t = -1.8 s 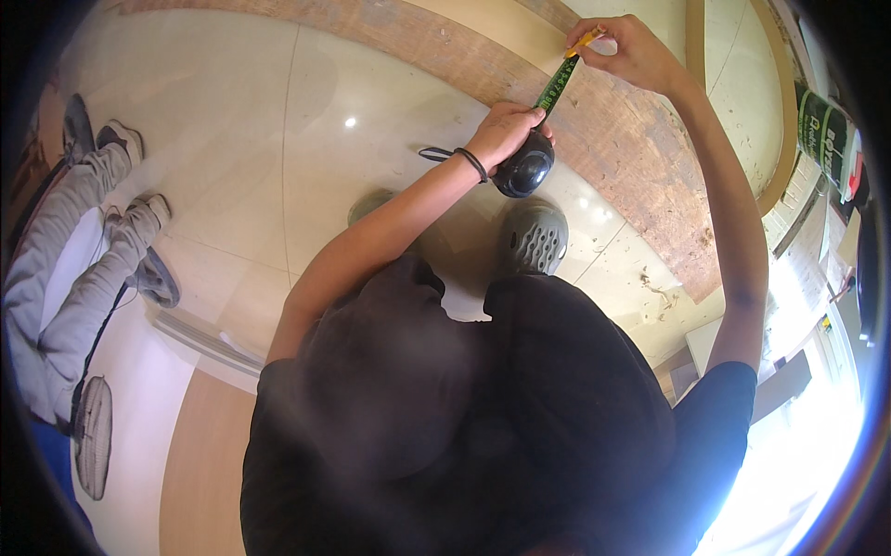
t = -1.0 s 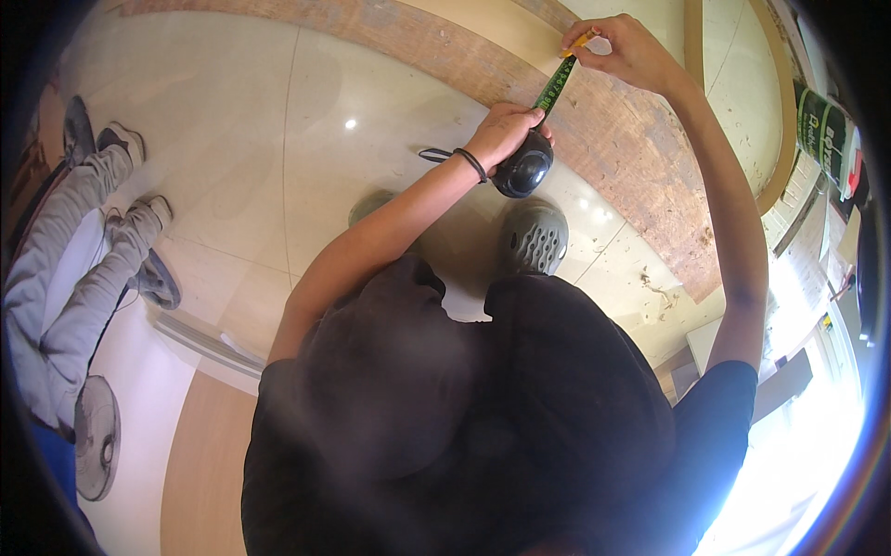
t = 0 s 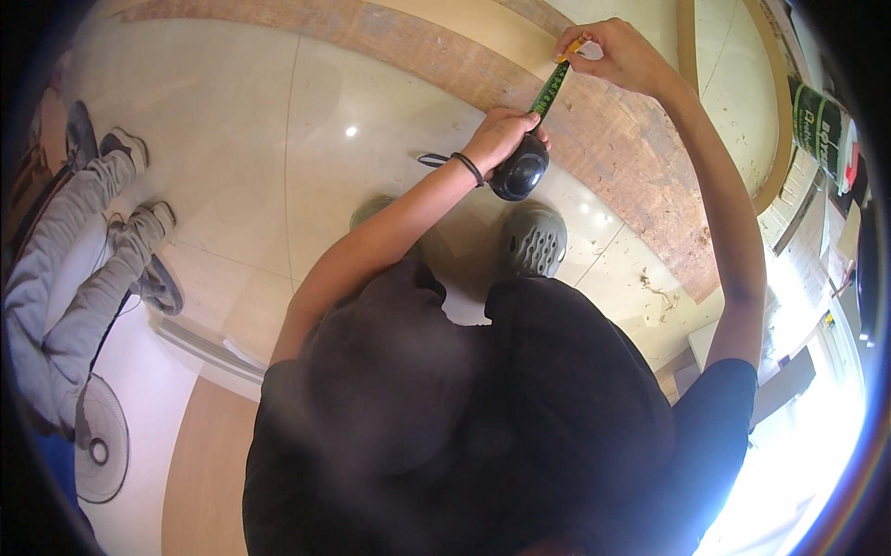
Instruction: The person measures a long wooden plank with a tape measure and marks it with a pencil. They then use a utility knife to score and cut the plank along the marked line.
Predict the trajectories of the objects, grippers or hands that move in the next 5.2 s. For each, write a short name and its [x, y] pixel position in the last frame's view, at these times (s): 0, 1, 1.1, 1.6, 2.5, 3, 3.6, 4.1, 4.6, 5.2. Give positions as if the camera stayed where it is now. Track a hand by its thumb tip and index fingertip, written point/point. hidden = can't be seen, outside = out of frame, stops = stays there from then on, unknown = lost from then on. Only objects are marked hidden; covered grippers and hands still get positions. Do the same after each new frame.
black tape measure: [519, 170] [541, 191] [522, 186] [515, 172] [389, 147] [364, 138] [423, 157] [715, 119] [766, 101] [758, 88]
yellow pencil: [572, 49] hidden hidden hidden [523, 42] [574, 64] [547, 191] [729, 139] [731, 102] [730, 69]
left hand: [536, 115]/[541, 138] [559, 122]/[566, 153] [532, 115]/[541, 144] [519, 108]/[528, 132] [377, 90]/[391, 108] [353, 84]/[364, 99] [380, 68]/[389, 51] [505, 21]/outside outside outside
right hand: [569, 59]/[564, 50] [517, 218]/[540, 168] [499, 210]/[520, 159] [501, 198]/[508, 150] [522, 59]/[538, 37] [560, 103]/[594, 67] [526, 215]/[499, 174] [691, 124]/[712, 129] [743, 87]/[773, 111] [724, 82]/[736, 79]

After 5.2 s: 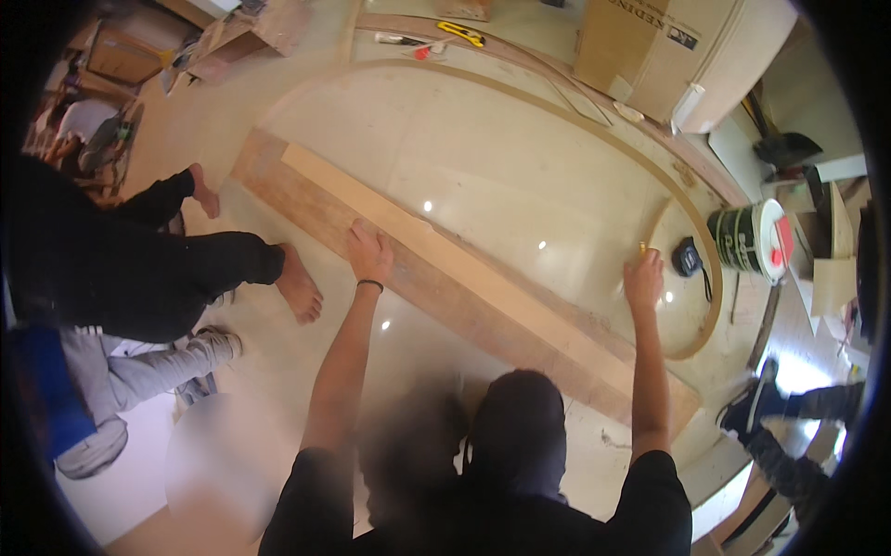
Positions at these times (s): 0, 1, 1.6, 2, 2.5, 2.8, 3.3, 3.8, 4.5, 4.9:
yellow pencil: [643, 249] [685, 109] [660, 162] [679, 159] [641, 118] [631, 122] [703, 160] [670, 143] [601, 115] [606, 83]
long curling edge-banding strip: [626, 146] [641, 115] [612, 113] [631, 105] [577, 68] [559, 67] [608, 69] [643, 39] outside [546, 60]
left hand: [379, 233]/[360, 219] [610, 130]/[607, 109] [563, 124]/[568, 124] [554, 123]/[565, 129] [608, 111]/[618, 114] [609, 114]/[610, 99] [558, 44]/[532, 41] [595, 71]/[574, 47] [637, 14]/outside [546, 107]/[535, 43]
right hand: [640, 262]/[650, 255] [682, 134]/[694, 116] [645, 172]/[658, 170] [683, 168]/[685, 165] [624, 118]/[634, 107] [632, 129]/[640, 127] [691, 172]/[696, 150] [696, 144]/[694, 143] [556, 119]/[598, 96] [585, 69]/[599, 78]

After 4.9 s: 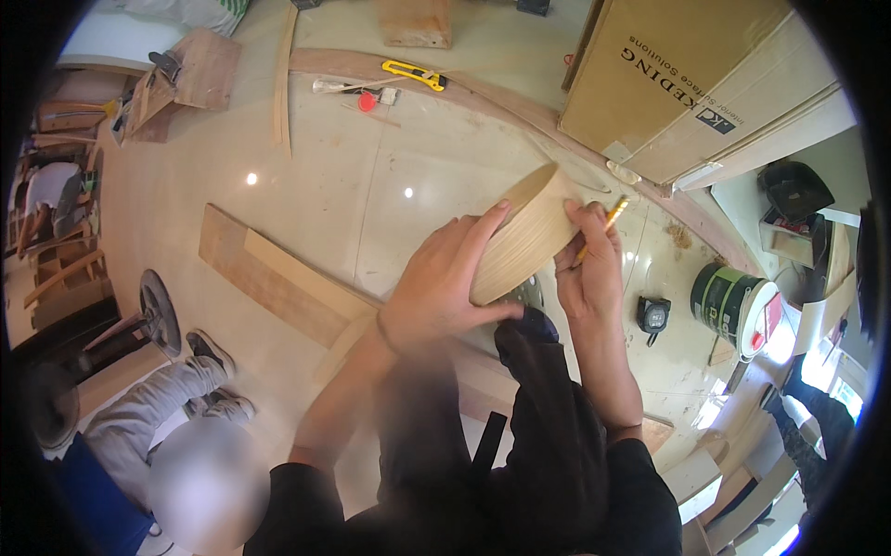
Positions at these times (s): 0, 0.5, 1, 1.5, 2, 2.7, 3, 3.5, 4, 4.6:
yellow pencil: [603, 228] [530, 218] [574, 180] [435, 112] [506, 82] [468, 122] [474, 126] stops
long curling edge-banding strip: [523, 234] [569, 103] [493, 200] [456, 40] [522, 47] [508, 44] stops
long narrow reddish wooden plank: [564, 132] [564, 132] [564, 132] [564, 132] [564, 132] [564, 132] [564, 132] [574, 143] [592, 161] [591, 158]
left hand: [517, 296]/[510, 196] [601, 129]/[541, 53] [485, 242]/[447, 182] outside [368, 104]/[354, 94] [318, 310]/[318, 317] [318, 311]/[315, 318] [311, 304]/[310, 309] [546, 133]/[536, 87] [660, 98]/[603, 25]
right hand: [578, 206]/[594, 222] [456, 230]/[502, 202] [566, 152]/[546, 152] [436, 124]/[444, 108] [526, 90]/[520, 76] [478, 134]/[482, 117] [494, 123]/[501, 106] [617, 185]/[633, 177] [671, 212]/[674, 195] [679, 213]/[680, 190]

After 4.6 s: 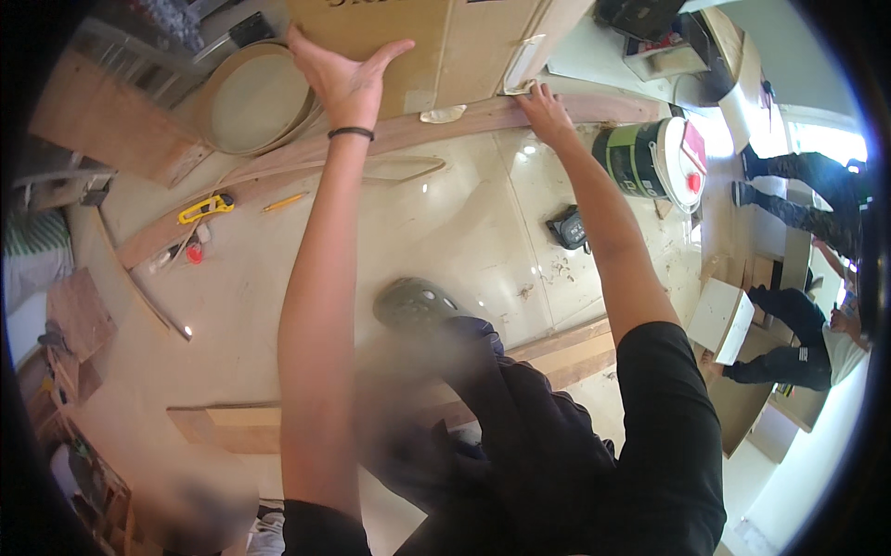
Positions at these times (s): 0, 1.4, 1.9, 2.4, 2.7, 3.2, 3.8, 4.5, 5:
long narrow reddish wooden plank: [411, 131] [382, 127] [297, 209] [326, 441] [376, 493] [468, 430] [471, 396] [464, 394] [471, 384]
left hand: [412, 41]/[301, 22] [150, 217]/[131, 231] [183, 238]/[202, 215] [163, 424]/[178, 351] [175, 455]/[166, 400] [261, 475]/[254, 443] [270, 411]/[264, 400] [282, 403]/[277, 399] [282, 392]/[277, 388]
right hand: [533, 113]/[518, 92] [576, 103]/[549, 80] [687, 149]/[662, 95] [692, 357]/[729, 359] [650, 382]/[673, 388] [547, 401]/[544, 386] [538, 395]/[544, 376] [541, 390]/[543, 371] [546, 383]/[550, 361]

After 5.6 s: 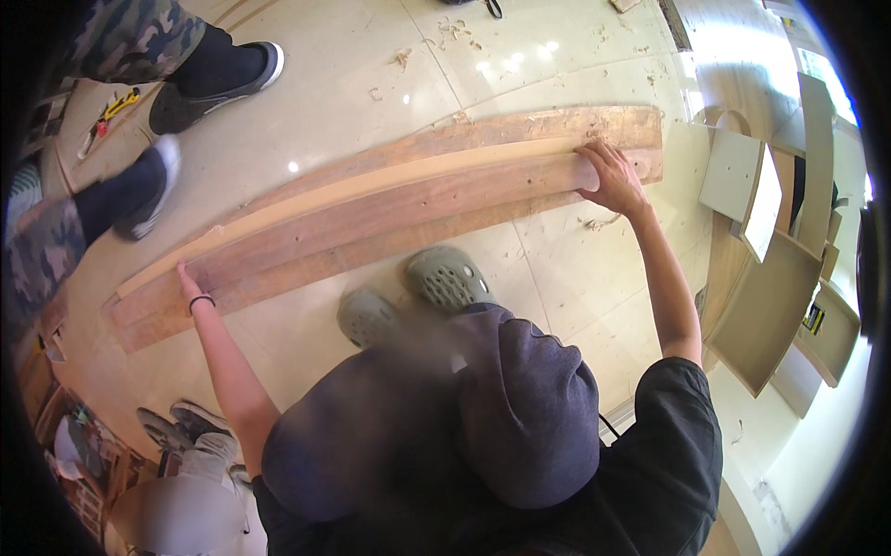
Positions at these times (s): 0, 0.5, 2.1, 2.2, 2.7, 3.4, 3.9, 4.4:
long narrow reddish wooden plank: [383, 213] [380, 215] [319, 233] [316, 234] [313, 234] [316, 234] [292, 231] [272, 248]
flat pale veneer strip: [362, 185] [362, 185] [362, 185] [362, 185] [362, 185] [362, 185] [280, 209] [262, 215]
left hand: [179, 258]/[188, 266] [180, 259]/[186, 275] [196, 256]/[195, 298] [193, 253]/[195, 293] [192, 254]/[190, 296] [190, 253]/[191, 293] [191, 268]/[181, 238] [194, 269]/[181, 244]
right hand: [585, 188]/[581, 147] [584, 190]/[582, 145] [598, 188]/[588, 144] [599, 190]/[589, 145] [598, 189]/[589, 145] [600, 188]/[591, 146] [526, 194]/[516, 134] [495, 203]/[479, 155]

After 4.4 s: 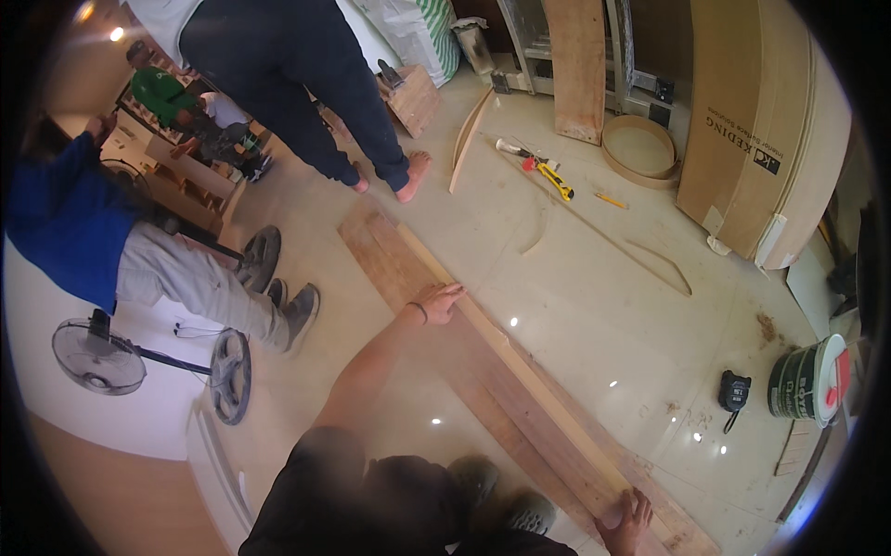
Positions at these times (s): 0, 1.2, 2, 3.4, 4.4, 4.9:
long narrow reddish wooden plank: [501, 386] [513, 411] [514, 411] [555, 464] stops
flat pale veneer strip: [508, 354] [569, 445] stops
left hand: [448, 309]/[463, 289] [458, 298]/[413, 297] [458, 299]/[414, 298] [433, 278]/[424, 285] [436, 280]/[414, 286] [439, 282]/[413, 288]
right hand: [600, 518]/[630, 490] [599, 524]/[627, 496] [598, 524]/[627, 497] outside/[665, 541] stops

